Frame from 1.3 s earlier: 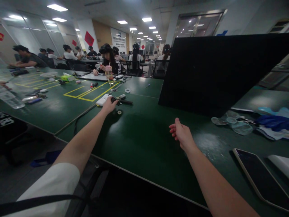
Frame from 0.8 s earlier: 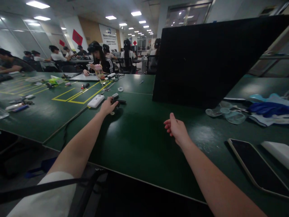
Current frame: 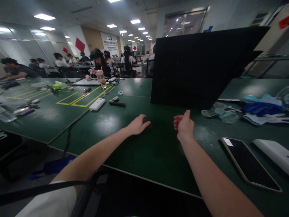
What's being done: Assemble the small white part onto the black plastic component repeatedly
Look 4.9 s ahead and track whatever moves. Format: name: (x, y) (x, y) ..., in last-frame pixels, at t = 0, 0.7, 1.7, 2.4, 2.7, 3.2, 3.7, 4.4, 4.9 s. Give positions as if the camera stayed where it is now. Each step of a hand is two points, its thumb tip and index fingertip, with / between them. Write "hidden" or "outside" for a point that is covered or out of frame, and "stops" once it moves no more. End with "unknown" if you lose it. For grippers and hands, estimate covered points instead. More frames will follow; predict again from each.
black plastic housing: (145, 120) (137, 119) (142, 129) (142, 126) (143, 127) (142, 127) (141, 127) (97, 115) (124, 119)
small round white gear: hidden (155, 136) hidden (143, 126) (144, 127) (144, 128) (143, 128) hidden hidden
small white pointed part: hidden hidden hidden (156, 126) (151, 130) (149, 129) (149, 128) (106, 122) (106, 122)
left hand: (149, 122)/(147, 118) (139, 120)/(137, 113) (146, 135)/(148, 125) (143, 130)/(143, 121) (143, 131)/(144, 122) (144, 132)/(144, 123) (142, 131)/(142, 123) (97, 118)/(99, 111) unknown
right hand: (188, 110)/(175, 118) (151, 137)/(152, 131) (148, 130)/(145, 130) (155, 128)/(155, 126) (149, 132)/(149, 123) (148, 129)/(150, 132) (161, 116)/(163, 130) stops

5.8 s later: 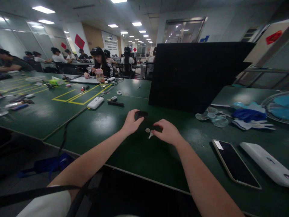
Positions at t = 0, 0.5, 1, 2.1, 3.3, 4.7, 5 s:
black plastic housing: (141, 115) (141, 126) (141, 125) (143, 128) (143, 127) (94, 111) (98, 112)
small round white gear: (148, 130) (148, 130) (148, 130) (144, 128) (146, 128) (99, 128) (99, 128)
small white pointed part: (151, 134) (154, 125) (157, 126) (161, 124) (150, 127) (113, 121) (113, 121)
left hand: (142, 118)/(140, 112) (139, 130)/(141, 122) (140, 129)/(140, 121) (142, 132)/(143, 123) (145, 132)/(145, 124) (96, 113)/(90, 108) (99, 113)/(94, 109)
right hand: (154, 129)/(155, 127) (153, 126)/(153, 124) (158, 122)/(155, 121) (160, 121)/(156, 119) (171, 116)/(162, 119) (173, 115)/(161, 120) (174, 114)/(161, 120)

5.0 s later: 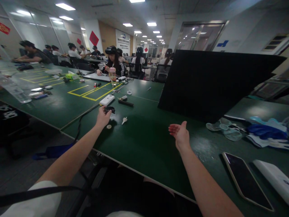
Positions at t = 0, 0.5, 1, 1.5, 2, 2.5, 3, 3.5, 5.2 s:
black plastic housing: (110, 110) (136, 115) (173, 137) (140, 117) (147, 122) (150, 129) (150, 129) (147, 128) (120, 117)
small round white gear: (109, 127) hidden hidden hidden hidden hidden (151, 129) (147, 128) hidden
small white pointed part: (125, 121) (125, 121) (125, 121) (125, 121) (137, 124) (151, 127) (167, 131) (162, 131) (122, 121)
left hand: (111, 111)/(106, 107) (138, 117)/(134, 112) (174, 140)/(173, 131) (141, 119)/(139, 113) (147, 124)/(146, 117) (153, 135)/(153, 126) (151, 132)/(151, 124) (147, 130)/(147, 123) (117, 120)/(124, 116)
right hand: (185, 122)/(171, 126) (187, 122)/(173, 126) (205, 122)/(185, 125) (154, 144)/(152, 142) (159, 133)/(157, 129) (156, 130)/(153, 130) (168, 129)/(168, 127) (163, 132)/(159, 128) unknown

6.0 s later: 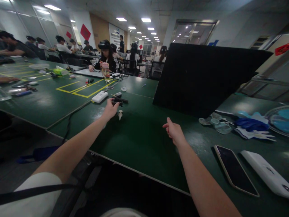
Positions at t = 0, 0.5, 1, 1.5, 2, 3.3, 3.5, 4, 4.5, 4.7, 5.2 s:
black plastic housing: (117, 102) (142, 115) (161, 124) (144, 122) (143, 125) (143, 126) (143, 127) (144, 127) (143, 126) (130, 120) (105, 110)
small round white gear: (121, 112) (121, 112) (121, 112) (160, 128) (147, 124) (146, 128) (145, 128) (145, 128) (145, 127) (132, 121) (120, 121)
small white pointed part: (120, 116) (120, 116) (120, 116) (120, 116) (120, 116) (150, 128) (150, 128) (150, 128) (149, 126) (137, 122) (112, 115)
left hand: (118, 103)/(114, 99) (143, 118)/(140, 112) (160, 126)/(159, 119) (143, 124)/(143, 116) (146, 129)/(146, 121) (145, 131)/(145, 124) (145, 131)/(144, 124) (145, 131)/(146, 124) (144, 132)/(145, 124) (132, 125)/(133, 117) (104, 113)/(108, 107)

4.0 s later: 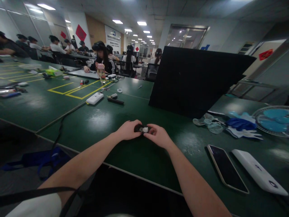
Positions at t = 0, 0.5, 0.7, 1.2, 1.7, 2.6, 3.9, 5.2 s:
black plastic housing: (139, 128) (138, 127) (125, 121) (100, 111) (98, 106) (170, 140) (137, 127) (138, 127)
small round white gear: (141, 130) (140, 128) (127, 123) (115, 123) (104, 122) hidden (140, 127) (140, 127)
small white pointed part: (145, 130) (144, 128) (132, 123) (107, 116) (107, 116) hidden hidden (165, 143)
left hand: (141, 133)/(142, 125) (139, 133)/(140, 125) (127, 126)/(129, 118) (98, 115)/(102, 108) (100, 107)/(95, 102) (172, 144)/(170, 135) (139, 133)/(141, 124) (138, 131)/(139, 123)
right hand: (145, 134)/(146, 125) (163, 120)/(161, 126) (163, 121)/(161, 126) (161, 122)/(161, 126) (161, 122)/(161, 126) (188, 115)/(175, 121) (143, 129)/(139, 129) (165, 145)/(163, 144)

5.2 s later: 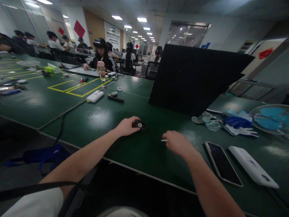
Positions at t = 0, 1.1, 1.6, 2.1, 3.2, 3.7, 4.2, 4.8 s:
black plastic housing: (139, 125) (137, 125) (106, 111) (92, 105) (162, 131) (140, 123) (140, 124) (141, 126)
small round white gear: (140, 125) (140, 125) (121, 124) (103, 122) hidden hidden (153, 134) (143, 128)
small white pointed part: (164, 140) (144, 125) (110, 115) (109, 112) hidden hidden hidden hidden
left hand: (138, 129)/(140, 121) (139, 129)/(139, 122) (105, 117)/(112, 112) (95, 106)/(89, 101) (162, 133)/(162, 126) (139, 125)/(140, 117) (139, 127)/(140, 119) (143, 131)/(144, 123)
right hand: (165, 143)/(163, 141) (157, 120)/(156, 127) (153, 125)/(154, 129) (153, 126)/(154, 128) (181, 114)/(172, 119) (150, 136)/(147, 134) (152, 136)/(149, 133) (148, 127)/(147, 127)

